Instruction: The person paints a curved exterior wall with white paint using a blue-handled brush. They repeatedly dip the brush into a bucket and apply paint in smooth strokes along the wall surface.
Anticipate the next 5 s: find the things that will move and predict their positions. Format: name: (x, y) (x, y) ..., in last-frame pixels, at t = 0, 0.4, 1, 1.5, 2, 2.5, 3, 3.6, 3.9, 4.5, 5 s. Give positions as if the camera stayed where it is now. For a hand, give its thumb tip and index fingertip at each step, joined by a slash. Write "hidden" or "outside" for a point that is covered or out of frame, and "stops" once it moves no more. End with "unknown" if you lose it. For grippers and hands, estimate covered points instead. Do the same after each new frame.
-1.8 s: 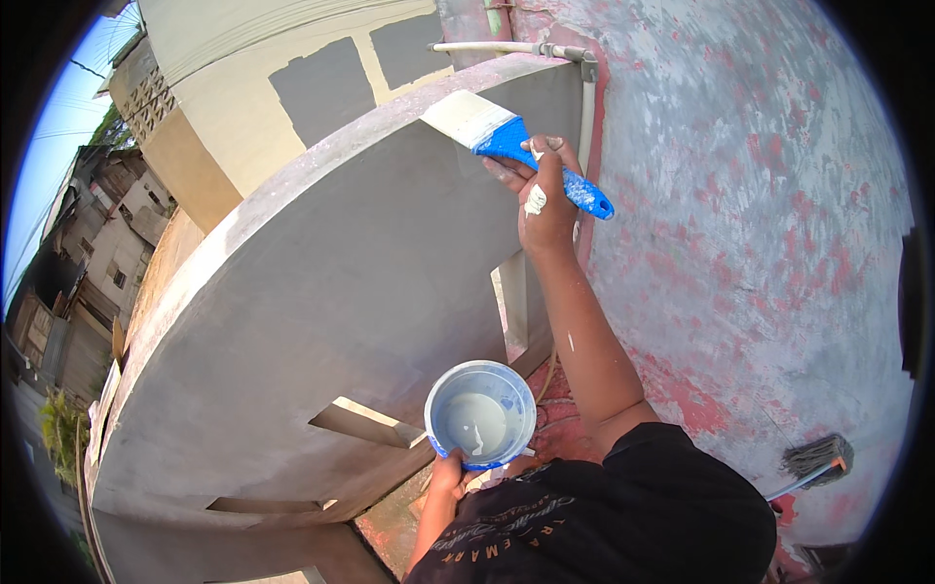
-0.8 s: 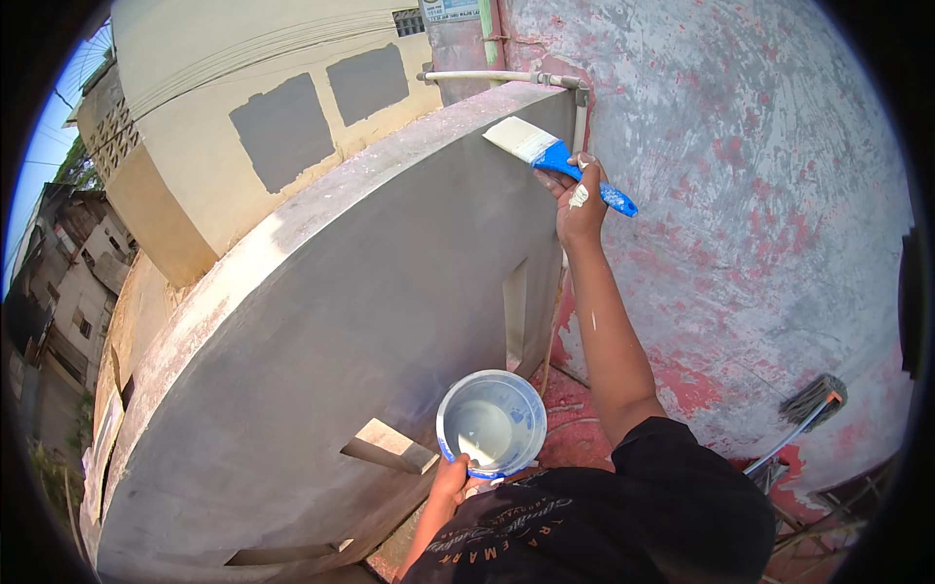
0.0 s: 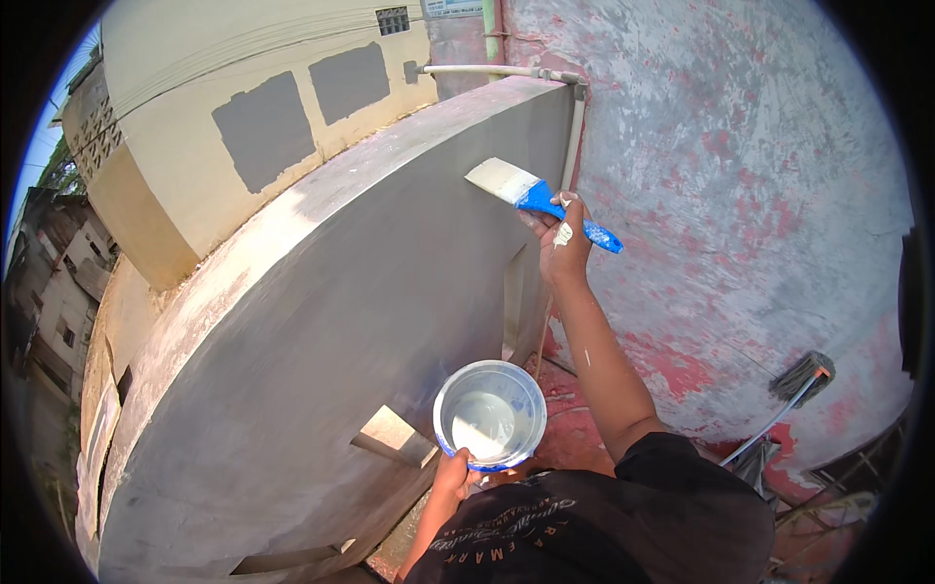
blue-handled paintbrush: (539, 199) (507, 264) (504, 321) (503, 318) (518, 226) (546, 165) (544, 253) (535, 278) (552, 202) (535, 248) (523, 320)
small blue paint bucket: (489, 416) (480, 434) (473, 445) (470, 444) (475, 426) (486, 414) (493, 400) (502, 399) (503, 399) (499, 406) (491, 416)
left hand: (470, 454)/(470, 441) (460, 472)/(458, 455) (452, 482)/(452, 471) (451, 480)/(452, 469) (465, 463)/(463, 455) (489, 454)/(484, 446) (498, 437)/(498, 427) (513, 437)/(506, 428) (514, 436)/(510, 426) (511, 442)/(506, 434) (501, 453)/(495, 446)
right hand: (564, 192)/(554, 196) (528, 242)/(519, 250) (509, 301)/(502, 307) (514, 299)/(506, 302) (543, 231)/(528, 236) (566, 180)/(549, 187) (550, 245)/(539, 251) (537, 273)/(531, 280) (564, 203)/(551, 207) (542, 246)/(532, 253) (521, 312)/(514, 319)

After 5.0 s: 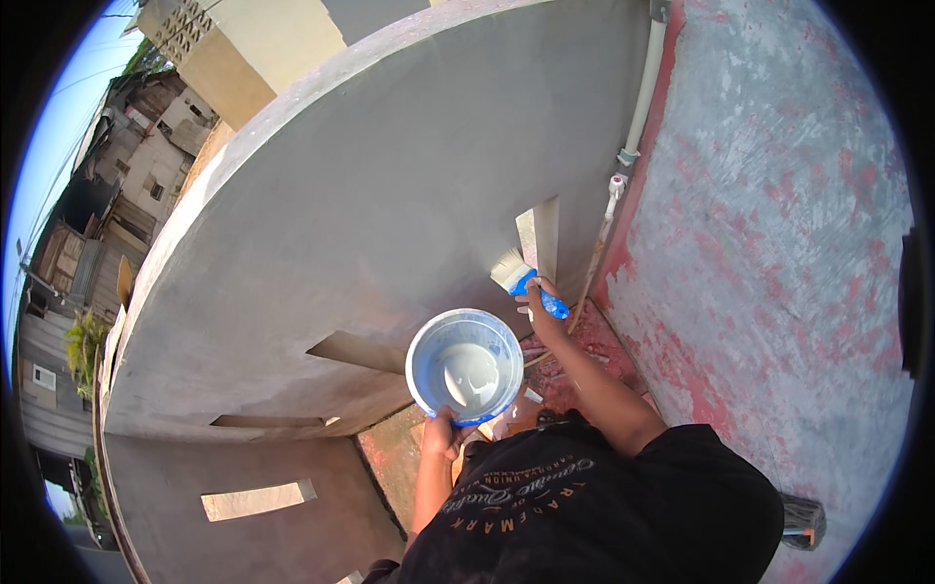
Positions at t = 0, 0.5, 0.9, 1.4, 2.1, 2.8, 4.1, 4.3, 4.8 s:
blue-handled paintbrush: (527, 283) (497, 217) (507, 275) (496, 309) (473, 294) (451, 334) (409, 348) (426, 358) (392, 352)
small blue paint bucket: (465, 366) (451, 367) (439, 375) (428, 385) (412, 394) (392, 397) (374, 410) stops
left hand: (452, 409)/(456, 397) (431, 409)/(438, 398) (413, 412)/(422, 402) (396, 418)/(409, 412) (381, 424)/(392, 417) (367, 430)/(379, 424) (355, 443)/(366, 435) (356, 443)/(368, 439) (356, 448)/(368, 445)
right hand: (526, 274)/(519, 278) (514, 233)/(500, 229) (513, 269)/(503, 267) (502, 306)/(506, 292) (477, 300)/(482, 279) (455, 335)/(458, 321) (408, 355)/(409, 345) (424, 358)/(423, 352) (392, 364)/(389, 351)

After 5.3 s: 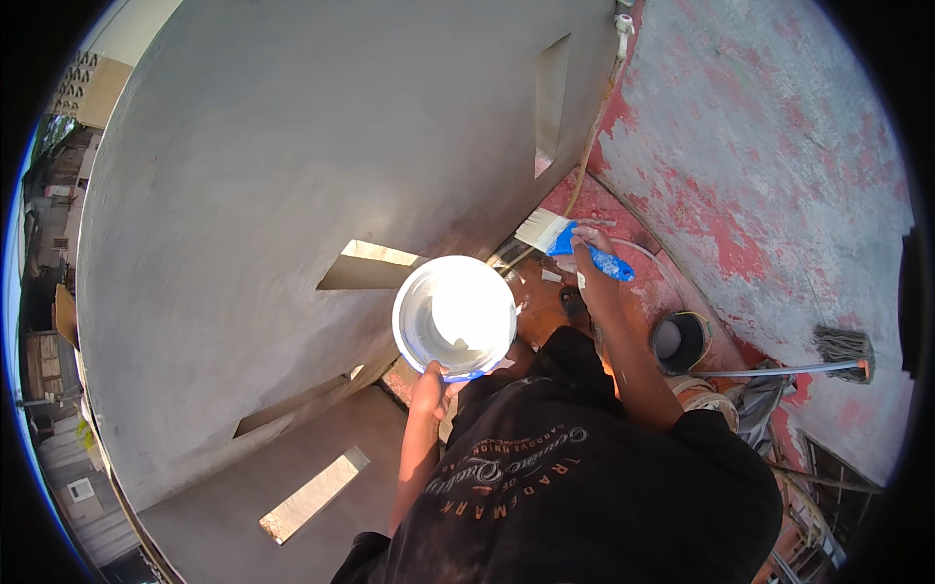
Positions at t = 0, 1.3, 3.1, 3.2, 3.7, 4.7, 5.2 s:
blue-handled paintbrush: (568, 239) (598, 205) (627, 211) (626, 209) (643, 160) (611, 180) (644, 191)
small blue paint bucket: (454, 317) (581, 218) (578, 211) (574, 211) (581, 184) (573, 197) (565, 177)
left hand: (444, 365)/(449, 354) (572, 258)/(523, 250) (577, 248)/(522, 230) (574, 246)/(520, 232) (575, 227)/(556, 209) (567, 235)/(545, 220) (559, 221)/(544, 206)
right hand: (574, 241)/(571, 232) (587, 200)/(586, 199) (621, 203)/(630, 205) (619, 198)/(626, 197) (637, 157)/(634, 160) (610, 184)/(613, 178) (655, 194)/(647, 188)

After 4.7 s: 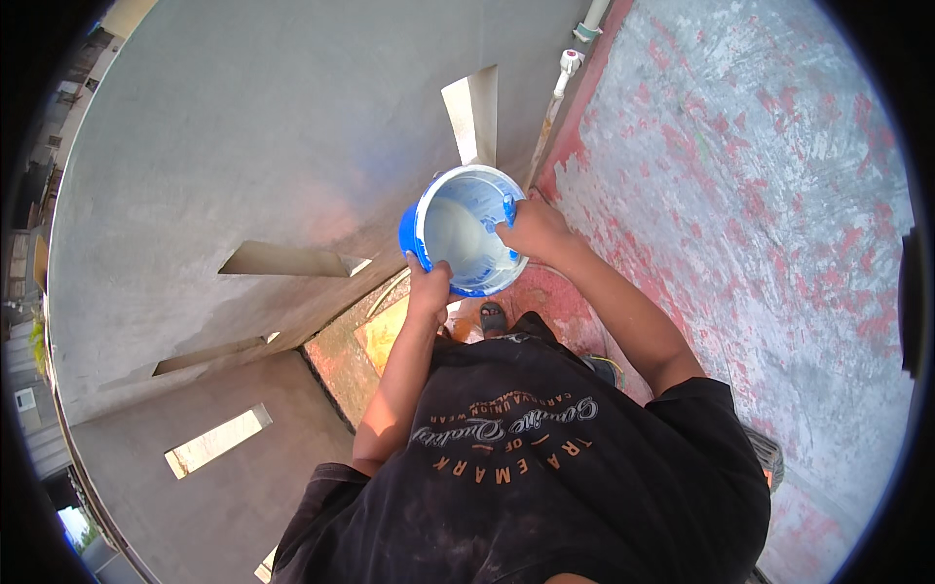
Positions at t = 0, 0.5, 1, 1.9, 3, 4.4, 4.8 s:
blue-handled paintbrush: (510, 222) (520, 246) (541, 243) (571, 233) (600, 164) (577, 34) outside
small blue paint bucket: (466, 231) (457, 211) (454, 211) (414, 240) (425, 231) (448, 209) (448, 206)
left hand: (445, 268)/(435, 247) (434, 255)/(432, 235) (432, 254)/(430, 235) (390, 280)/(397, 264) (412, 275)/(418, 265) (424, 254)/(426, 239) (422, 250)/(428, 239)
right hand: (505, 227)/(515, 220) (531, 252)/(526, 243) (558, 250)/(553, 244) (595, 231)/(588, 228) (624, 170)/(613, 160) (585, 29)/(593, 29) outside

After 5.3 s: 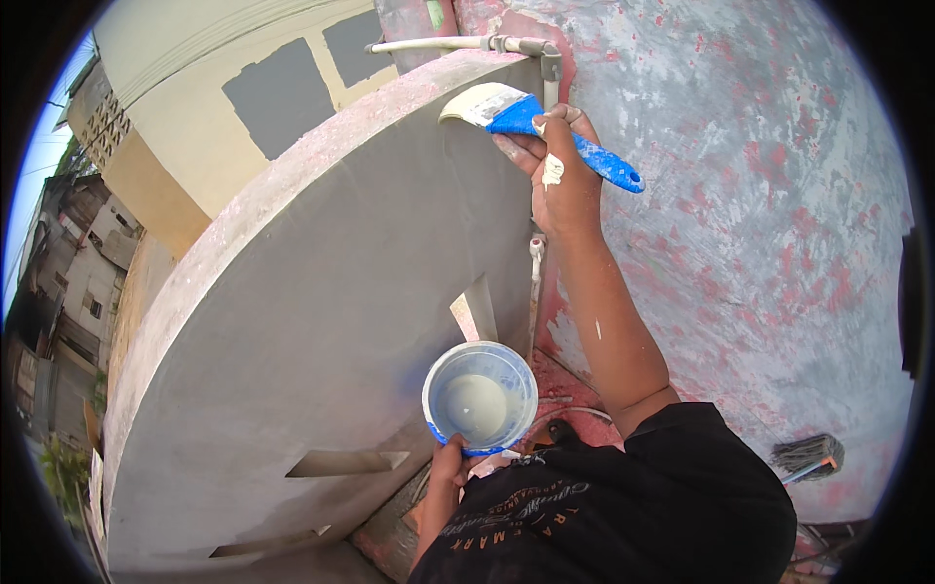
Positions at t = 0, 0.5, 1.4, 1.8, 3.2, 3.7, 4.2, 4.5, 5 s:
blue-handled paintbrush: (527, 120) (522, 214) (530, 202) (533, 232) (508, 220) (535, 248) (537, 253) (523, 302) (532, 254)
small blue paint bucket: (479, 397) (477, 395) (484, 391) (490, 405) (485, 410) (487, 415) (486, 406) (488, 402) (491, 401)
right hand: (546, 127)/(549, 130) (535, 210)/(536, 211) (545, 211)/(550, 207) (544, 238)/(548, 234) (518, 243)/(524, 237) (543, 265)/(548, 261) (542, 269)/(548, 265) (520, 306)/(524, 303) (537, 267)/(541, 262)

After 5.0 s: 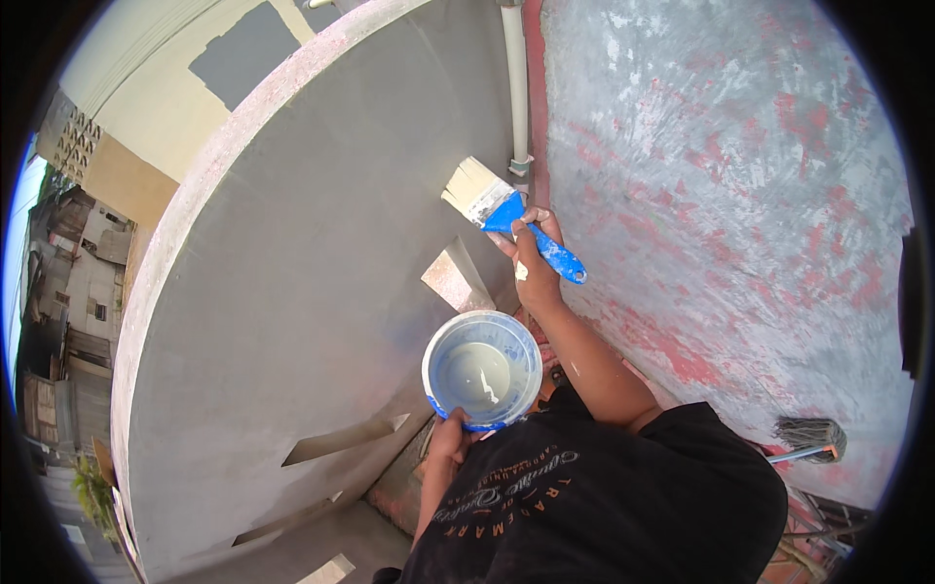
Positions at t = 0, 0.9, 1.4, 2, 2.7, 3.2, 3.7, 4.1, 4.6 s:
blue-handled paintbrush: (508, 216) (511, 232) (530, 164) (536, 127) (536, 53) (520, 63) (538, 106) (526, 130) (525, 128)
small blue paint bucket: (481, 369) (482, 370) (485, 360) (486, 351) (488, 343) stops
left hand: (464, 413)/(464, 398) (462, 412)/(463, 396) (467, 405)/(467, 388) (471, 394)/(470, 377) (474, 388)/(472, 372) (475, 384)/(475, 370) (478, 386)/(477, 370) stops
right hand: (515, 230)/(520, 224) (514, 227)/(518, 224) (538, 153)/(543, 150) (553, 96)/(551, 103) (559, 45)/(559, 47) (544, 49)/(544, 53) (550, 96)/(554, 94) (535, 117)/(538, 115) (533, 118)/(539, 116)

